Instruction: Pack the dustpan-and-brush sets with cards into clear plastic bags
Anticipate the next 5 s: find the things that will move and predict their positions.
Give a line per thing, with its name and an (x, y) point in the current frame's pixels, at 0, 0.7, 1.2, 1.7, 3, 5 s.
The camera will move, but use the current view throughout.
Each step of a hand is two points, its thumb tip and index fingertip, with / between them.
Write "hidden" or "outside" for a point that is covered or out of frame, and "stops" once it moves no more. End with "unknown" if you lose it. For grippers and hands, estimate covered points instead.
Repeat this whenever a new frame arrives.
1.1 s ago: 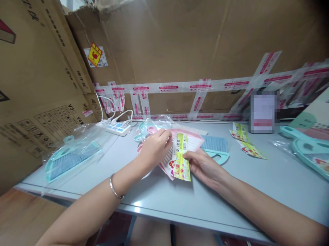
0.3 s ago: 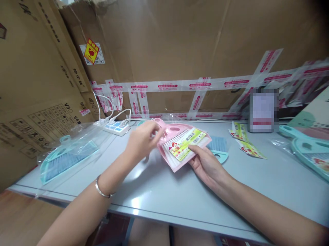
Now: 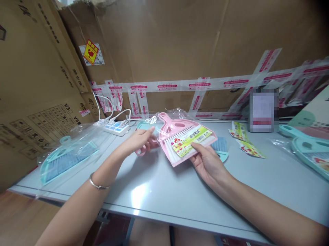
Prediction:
pink dustpan-and-brush set with card: (184, 139) (184, 129) (186, 145) (179, 155) (173, 178) hidden
clear plastic bag: (172, 128) (177, 124) (184, 140) (179, 164) (173, 179) hidden
left hand: (154, 128)/(155, 143) (174, 139)/(171, 136) (170, 148)/(165, 147) (169, 169)/(163, 168) (153, 190)/(148, 184) (148, 171)/(148, 162)
right hand: (191, 142)/(193, 133) (189, 137)/(190, 134) (209, 165)/(206, 138) (203, 163)/(205, 151) (204, 190)/(201, 177) unknown

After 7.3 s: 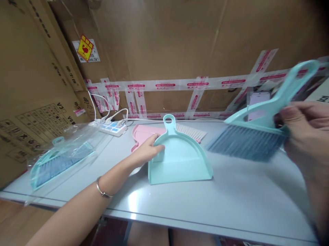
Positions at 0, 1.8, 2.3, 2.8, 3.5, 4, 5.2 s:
teal dustpan: (178, 157) (183, 171) (183, 167) (174, 146) (171, 140) (177, 140) (205, 147)
teal brush with blue bristles: (260, 123) (182, 162) (182, 160) (172, 142) (168, 136) (174, 136) (200, 143)
yellow-green product card: hidden (246, 145) (238, 128) (185, 138) (179, 138) (185, 139) (210, 137)
clear plastic bag: (75, 145) (75, 145) (75, 145) (75, 145) (75, 145) (75, 145) (149, 133)
clear plastic bag: (78, 141) (78, 141) (78, 141) (78, 141) (78, 141) (78, 141) (145, 130)
left hand: (165, 147)/(166, 140) (172, 147)/(172, 146) (170, 145)/(171, 144) (162, 135)/(161, 132) (169, 139)/(155, 130) (161, 132)/(158, 130) (147, 137)/(146, 141)
right hand: (280, 107)/(276, 113) (244, 144)/(249, 143) (232, 135)/(236, 135) (184, 156)/(178, 157) (179, 151)/(187, 139) (185, 139)/(184, 137) (210, 140)/(205, 133)

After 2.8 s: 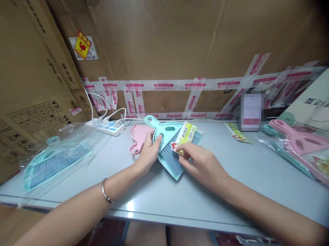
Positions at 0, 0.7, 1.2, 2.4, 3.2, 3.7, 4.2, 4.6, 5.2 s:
teal dustpan: (172, 145) (170, 139) (176, 139) (203, 146) (183, 152) (181, 148) (197, 135) (203, 130) (182, 137)
teal brush with blue bristles: (171, 141) (167, 135) (173, 135) (198, 142) (179, 148) (178, 145) (194, 131) (199, 127) (180, 134)
yellow-green product card: (184, 137) (178, 138) (183, 138) (207, 136) (184, 148) (186, 145) (203, 136) (208, 134) (184, 143)
clear plastic bag: (71, 145) (71, 145) (71, 145) (148, 132) (158, 126) (169, 137) (184, 126) (193, 121) (177, 127)
clear plastic bag: (75, 141) (75, 141) (75, 141) (144, 130) (155, 119) (135, 102) (147, 109) (152, 127) (152, 127)
left hand: (161, 135)/(160, 132) (168, 139)/(154, 129) (160, 132)/(157, 129) (145, 137)/(145, 140) (165, 139)/(164, 140) (119, 110)/(120, 113) (133, 122)/(136, 125) (172, 139)/(168, 152) (175, 143)/(168, 137)
right hand: (183, 155)/(177, 156) (178, 150)/(185, 138) (184, 138)/(182, 137) (207, 139)/(203, 133) (188, 146)/(184, 142) (187, 147)/(186, 142) (201, 139)/(203, 132) (204, 135)/(207, 128) (203, 133)/(208, 133)

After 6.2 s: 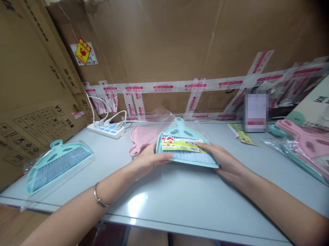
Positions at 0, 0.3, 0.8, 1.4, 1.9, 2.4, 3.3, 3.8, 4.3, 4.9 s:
teal dustpan: (185, 143) (181, 141) (177, 135) (177, 136) (178, 135) (180, 120) (181, 134) (221, 128) (222, 134) (219, 134)
teal brush with blue bristles: (184, 140) (180, 137) (176, 133) (176, 133) (177, 132) (178, 115) (180, 131) (220, 123) (220, 131) (217, 131)
yellow-green product card: (182, 145) (180, 142) (175, 137) (177, 137) (176, 138) (178, 132) (179, 147) (224, 137) (224, 140) (222, 138)
clear plastic bag: (182, 138) (180, 138) (177, 138) (177, 138) (177, 136) (181, 122) (182, 137) (223, 131) (223, 136) (221, 135)
clear plastic bag: (154, 124) (154, 124) (154, 124) (154, 124) (154, 124) (154, 124) (154, 124) (154, 124) (147, 134) (150, 125)
left hand: (174, 154)/(174, 141) (170, 149)/(171, 143) (166, 141)/(167, 152) (168, 148)/(166, 138) (167, 142)/(166, 144) (165, 143)/(154, 149) (169, 144)/(159, 127) (158, 136)/(155, 127) (143, 128)/(145, 126) (139, 129)/(144, 129)
right hand: (193, 144)/(189, 143) (195, 145)/(190, 142) (193, 146)/(195, 152) (192, 145)/(198, 155) (195, 141)/(197, 149) (204, 146)/(208, 157) (199, 137)/(196, 134) (244, 126)/(241, 132) (235, 129)/(241, 131) (233, 127)/(242, 120)

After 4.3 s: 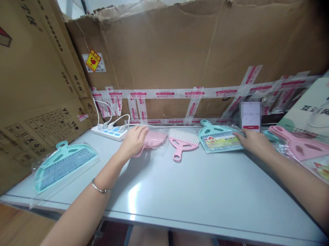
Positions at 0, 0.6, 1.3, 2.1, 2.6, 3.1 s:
teal brush with blue bristles: (218, 135) (208, 132) stops
pink dustpan: (153, 139) (153, 139) (150, 138) (146, 141) (164, 157) (176, 166)
pink brush with white bristles: (182, 142) (182, 142) (182, 142) (182, 143) (209, 133) (176, 160)
clear plastic bag: (221, 139) (201, 136) stops
clear plastic bag: (153, 135) (157, 127) (231, 131) (206, 136) stops
left hand: (147, 131)/(148, 129) (144, 131)/(149, 132) (145, 149)/(137, 146) (135, 119)/(136, 113) (154, 129)/(152, 124) (171, 140)/(167, 131)
right hand: (232, 134)/(238, 135) (230, 131)/(238, 125) (240, 133)/(240, 128) (193, 145)/(192, 147) (215, 126)/(208, 124) (183, 146)/(179, 145)

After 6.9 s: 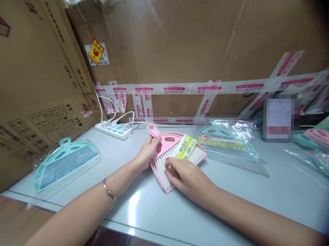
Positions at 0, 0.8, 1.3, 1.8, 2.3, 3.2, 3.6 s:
pink dustpan: (175, 157) (172, 154) (176, 152) (191, 145) (230, 122) (228, 138) (225, 139)
pink brush with white bristles: (172, 152) (169, 147) (173, 146) (188, 140) (227, 117) (225, 133) (221, 134)
yellow-green product card: (184, 150) (175, 151) (175, 149) (197, 140) (243, 116) (235, 131) (231, 133)
clear plastic bag: (232, 146) (232, 146) (232, 146) (232, 146) (193, 151) (164, 154) (164, 154)
left hand: (161, 136)/(162, 136) (162, 134)/(163, 135) (173, 147)/(172, 136) (165, 128)/(172, 132) unknown
right hand: (170, 170)/(168, 173) (179, 167)/(172, 154) (194, 144)/(203, 126) (195, 138)/(195, 132) (231, 119)/(234, 111) (228, 134)/(230, 126) (226, 138)/(226, 127)

